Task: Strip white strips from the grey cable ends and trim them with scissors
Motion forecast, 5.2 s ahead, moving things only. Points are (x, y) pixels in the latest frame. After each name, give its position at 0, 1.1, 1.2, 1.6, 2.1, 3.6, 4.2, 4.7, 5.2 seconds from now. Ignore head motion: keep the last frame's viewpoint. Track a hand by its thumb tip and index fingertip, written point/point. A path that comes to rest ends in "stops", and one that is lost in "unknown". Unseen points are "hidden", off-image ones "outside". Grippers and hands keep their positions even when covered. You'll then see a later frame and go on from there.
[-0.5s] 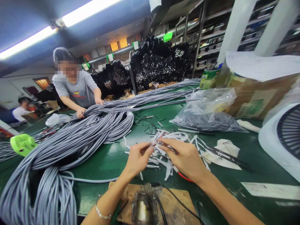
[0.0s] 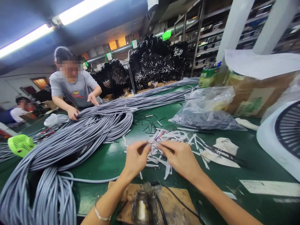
grey cable with exposed wire ends: (152, 144) (145, 139) (146, 139) (145, 143) (144, 144) (146, 144) (146, 143) (155, 148) (154, 149)
red-handled scissors: (181, 173) (181, 173) (181, 173) (180, 160) (157, 151) (159, 148) (163, 155) (173, 149) (174, 149)
left hand: (150, 145)/(153, 146) (147, 140)/(149, 140) (149, 143)/(151, 139) (147, 140)/(149, 146) (145, 142)/(144, 154) (146, 141)/(150, 144) (147, 144)/(148, 138) (158, 152)/(156, 147) (156, 151)/(151, 145)
right hand: (158, 144)/(157, 151) (160, 162)/(156, 163) (171, 165)/(162, 163) (184, 159)/(179, 157) (160, 147)/(160, 145) (147, 149)/(160, 149) (152, 150)/(162, 151) (157, 145)/(167, 148) (156, 145)/(166, 147)

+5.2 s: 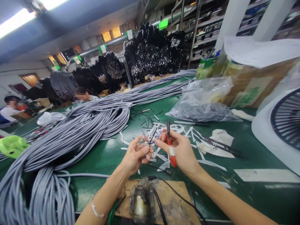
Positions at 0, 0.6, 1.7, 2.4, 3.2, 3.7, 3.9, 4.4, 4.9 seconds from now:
grey cable with exposed wire ends: (150, 144) (151, 145) (142, 144) (138, 138) hidden hidden hidden hidden hidden
red-handled scissors: (170, 145) (170, 147) (159, 155) (165, 146) (157, 155) (158, 157) (157, 156) (159, 157) (159, 158)
left hand: (152, 148)/(148, 141) (154, 148)/(152, 143) (138, 151)/(143, 156) (141, 138)/(141, 137) outside outside outside outside outside
right hand: (152, 141)/(162, 142) (152, 142)/(163, 143) (150, 148)/(159, 153) (155, 140)/(169, 153) (150, 155)/(160, 157) (154, 156)/(163, 158) (154, 158)/(163, 158) (152, 158)/(164, 157) (151, 160)/(165, 156)

